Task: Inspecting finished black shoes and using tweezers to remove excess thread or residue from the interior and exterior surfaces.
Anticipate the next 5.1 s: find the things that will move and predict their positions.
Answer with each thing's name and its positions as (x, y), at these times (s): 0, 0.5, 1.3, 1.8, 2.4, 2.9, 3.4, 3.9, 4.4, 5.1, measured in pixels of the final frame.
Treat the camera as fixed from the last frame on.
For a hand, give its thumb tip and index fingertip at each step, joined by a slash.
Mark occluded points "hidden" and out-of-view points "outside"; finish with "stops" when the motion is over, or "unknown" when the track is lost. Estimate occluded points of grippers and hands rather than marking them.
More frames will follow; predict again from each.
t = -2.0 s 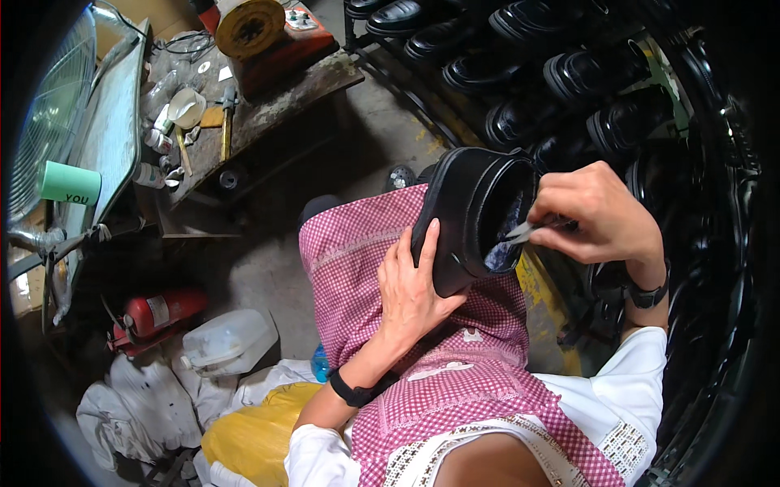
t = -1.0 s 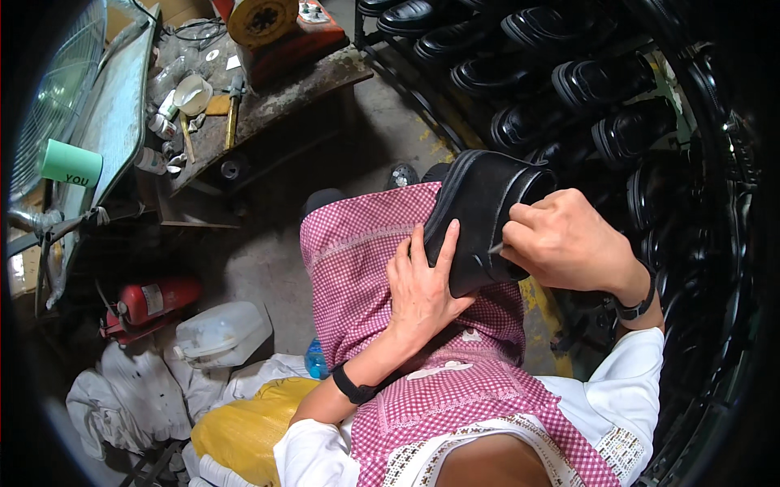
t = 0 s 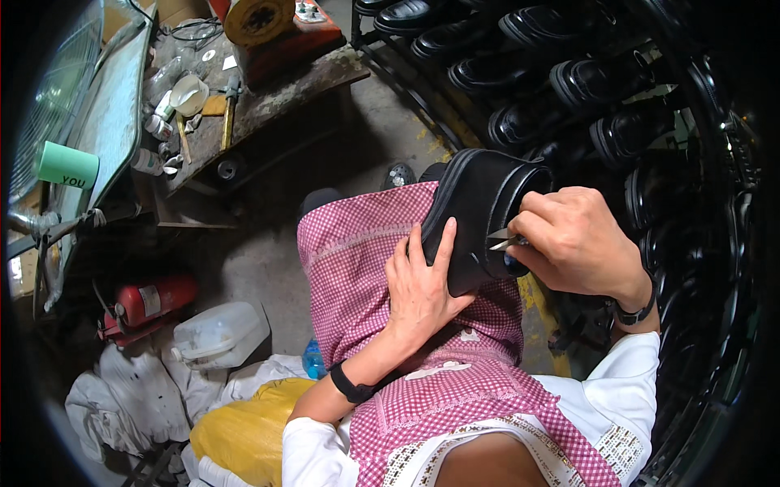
small metal thread snips: (507, 239) (551, 182) (717, 217) (752, 231) (723, 143) (715, 141) (656, 183) (563, 234) hidden hidden
black leather ankle boot: (480, 217) (447, 227) (706, 205) hidden (744, 183) stops
black leather ankle boot: hidden (713, 79) (713, 79) (713, 79) (713, 79) (713, 79) (716, 119) (496, 129) (420, 186) (405, 201)
left hand: (462, 295)/(451, 222) (439, 278)/(415, 221) (547, 270)/(576, 196) (473, 241)/(480, 229) (469, 253)/(482, 242) (466, 255)/(479, 243) (469, 257)/(482, 246) (409, 185)/(409, 160) (368, 195)/(378, 196) (318, 214)/(331, 221)
right hand: (521, 246)/(536, 234) (548, 194)/(552, 163) (659, 336)/(669, 279) (750, 215)/(739, 201) (728, 120)/(721, 126) (726, 125)/(709, 124) (705, 181)/(702, 163) (542, 254)/(531, 192) (495, 278)/(482, 200) (478, 275)/(480, 206)

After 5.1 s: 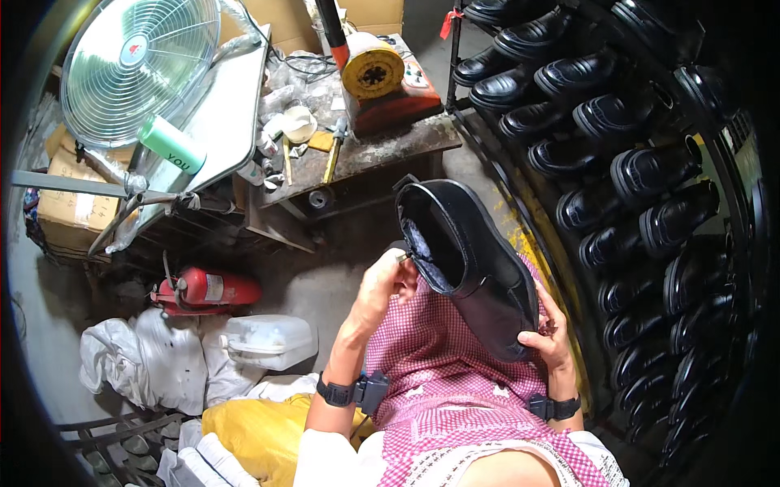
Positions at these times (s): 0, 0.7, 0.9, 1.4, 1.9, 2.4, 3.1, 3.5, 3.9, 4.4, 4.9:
small metal thread snips: hidden (519, 292) (482, 288) (451, 292) hidden hidden (514, 289) (524, 286) (542, 269) (574, 235) (529, 257)
black leather ankle boot: (472, 265) (454, 278) (457, 281) (460, 283) (448, 286) (552, 203) hidden hidden hidden hidden hidden
black leather ankle boot: (696, 84) (696, 84) (696, 84) (696, 84) (696, 84) (696, 84) (696, 84) (679, 75) (660, 69) (512, 185) (485, 248)
left hand: (401, 261)/(409, 270) (455, 313)/(420, 264) (458, 319)/(426, 267) (457, 329)/(425, 274) (435, 325)/(424, 285) (517, 270)/(530, 202) unknown
right hand: (518, 338)/(533, 280) (524, 302)/(525, 267) (491, 303)/(501, 286) (465, 304)/(473, 295) (560, 264)/(558, 256) (500, 289)/(505, 286) (503, 283)/(510, 280) (516, 283)/(520, 279) (550, 277)/(545, 271) (558, 234)/(561, 214) (508, 263)/(513, 272)

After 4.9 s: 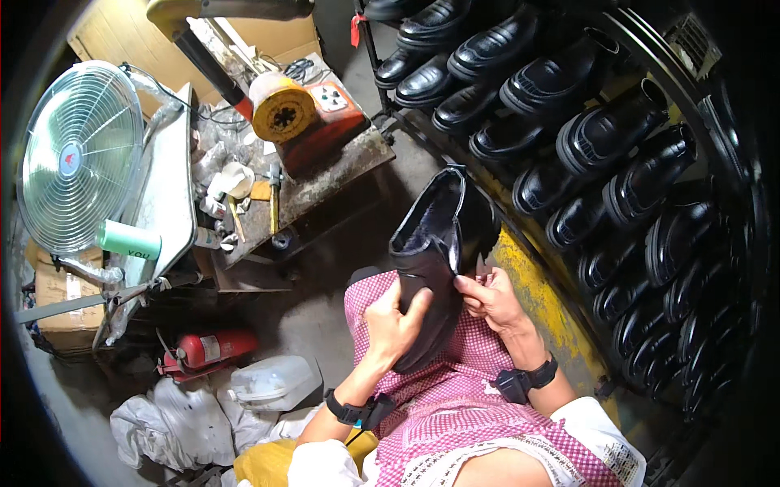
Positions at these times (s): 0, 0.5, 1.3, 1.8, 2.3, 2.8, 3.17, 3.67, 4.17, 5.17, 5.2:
small metal thread snips: (480, 268) (524, 264) (506, 247) (473, 248) (473, 243) (529, 243) (551, 263) (550, 250) (538, 244) (535, 263) (535, 263)
black leather ankle boot: (439, 262) (469, 250) (453, 246) (451, 235) (454, 236) (465, 246) (476, 261) (481, 267) (481, 267) (478, 257) (478, 257)
left hand: (431, 294)/(414, 271) (469, 312)/(438, 277) (464, 290)/(419, 249) (465, 291)/(420, 249) (468, 292)/(425, 250) (470, 304)/(432, 263) (476, 313)/(457, 267) (481, 317)/(470, 271) (483, 316)/(473, 269) (478, 312)/(458, 265) (478, 312)/(458, 265)
right hand: (459, 280)/(466, 288) (499, 281)/(497, 287) (495, 252)/(503, 235) (463, 254)/(473, 239) (463, 248)/(474, 235) (533, 247)/(526, 238) (550, 273)/(554, 253) (551, 261)/(563, 245) (555, 256)/(560, 240) (522, 273)/(534, 254) (521, 272)/(532, 254)

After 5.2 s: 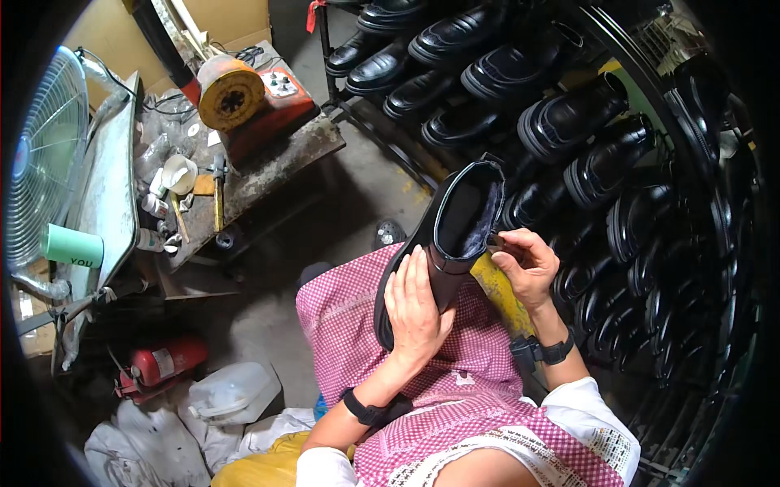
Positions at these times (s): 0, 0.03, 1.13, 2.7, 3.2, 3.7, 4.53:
small metal thread snips: (502, 246) (503, 245) (519, 231) hidden (450, 263) (552, 265) hidden
black leather ankle boot: hidden hidden hidden (702, 111) (702, 111) (708, 123) (706, 175)
black leather ankle boot: (441, 243) (441, 243) (441, 243) (643, 37) (671, 46) stops
left hand: (444, 300)/(422, 252) (444, 300)/(423, 251) (444, 295)/(421, 252) (687, 40)/(654, 2) (682, 95)/(646, 149) (690, 145)/(666, 147) (641, 247)/(627, 201)
right hand: (490, 257)/(501, 236) (488, 256)/(499, 237) (525, 232)/(518, 226) unknown

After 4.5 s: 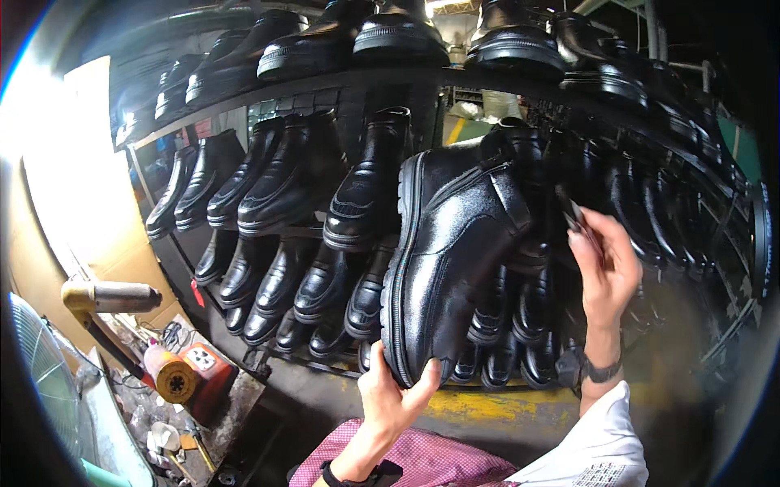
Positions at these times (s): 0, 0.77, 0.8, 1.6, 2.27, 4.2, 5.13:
small metal thread snips: (573, 217) (537, 198) (537, 198) (592, 259) (480, 348) hidden hidden
black leather ankle boot: (448, 253) (462, 258) (462, 258) (435, 221) (434, 184) (434, 184) hidden
black leather ankle boot: (290, 174) (290, 174) (290, 174) (290, 174) (290, 174) (287, 326) (311, 468)
left hand: (430, 361)/(400, 342) (457, 362)/(405, 337) (457, 362)/(406, 337) (395, 281)/(402, 283) outside unknown
right hand: (573, 237)/(583, 215) (534, 208)/(535, 192) (533, 207)/(534, 192) (588, 273)/(597, 257) (455, 360)/(456, 327) (349, 385)/(319, 380) (384, 473)/(355, 446)

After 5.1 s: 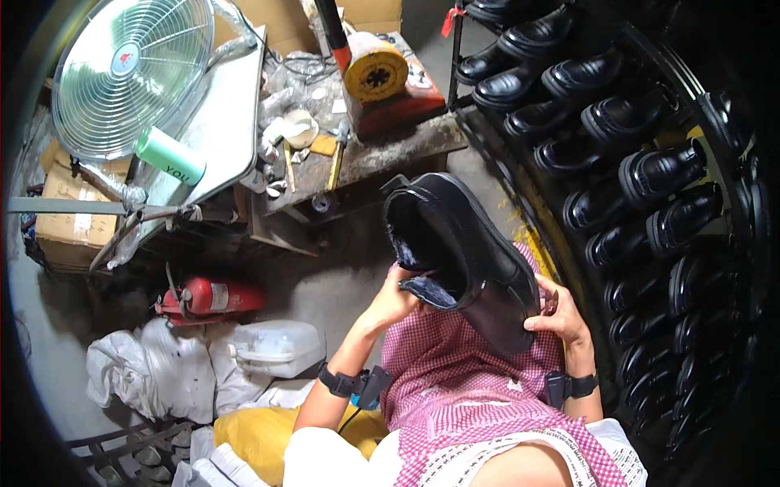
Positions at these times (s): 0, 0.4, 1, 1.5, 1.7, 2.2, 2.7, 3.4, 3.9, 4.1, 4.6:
small metal thread snips: hidden hidden (565, 294) (552, 288) (545, 285) (519, 289) (489, 293) (501, 277) (507, 271) stops
black leather ankle boot: (466, 262) (448, 274) (485, 260) (442, 281) (450, 282) (461, 280) (461, 280) (472, 274) stops
left hand: (422, 281)/(430, 267) (414, 291)/(417, 297) (330, 277)/(342, 272) (464, 339)/(453, 303) (467, 331)/(446, 293) (471, 337)/(432, 279) (473, 337)/(430, 281) (490, 317)/(438, 267) (492, 315)/(445, 268) unknown
right hand: (525, 327)/(521, 276) (516, 330)/(517, 280) (539, 312)/(536, 275) (511, 338)/(512, 292) (544, 292)/(537, 259) (506, 325)/(505, 309) (509, 301)/(509, 285) (513, 284)/(514, 265) (516, 279)/(526, 272) stops

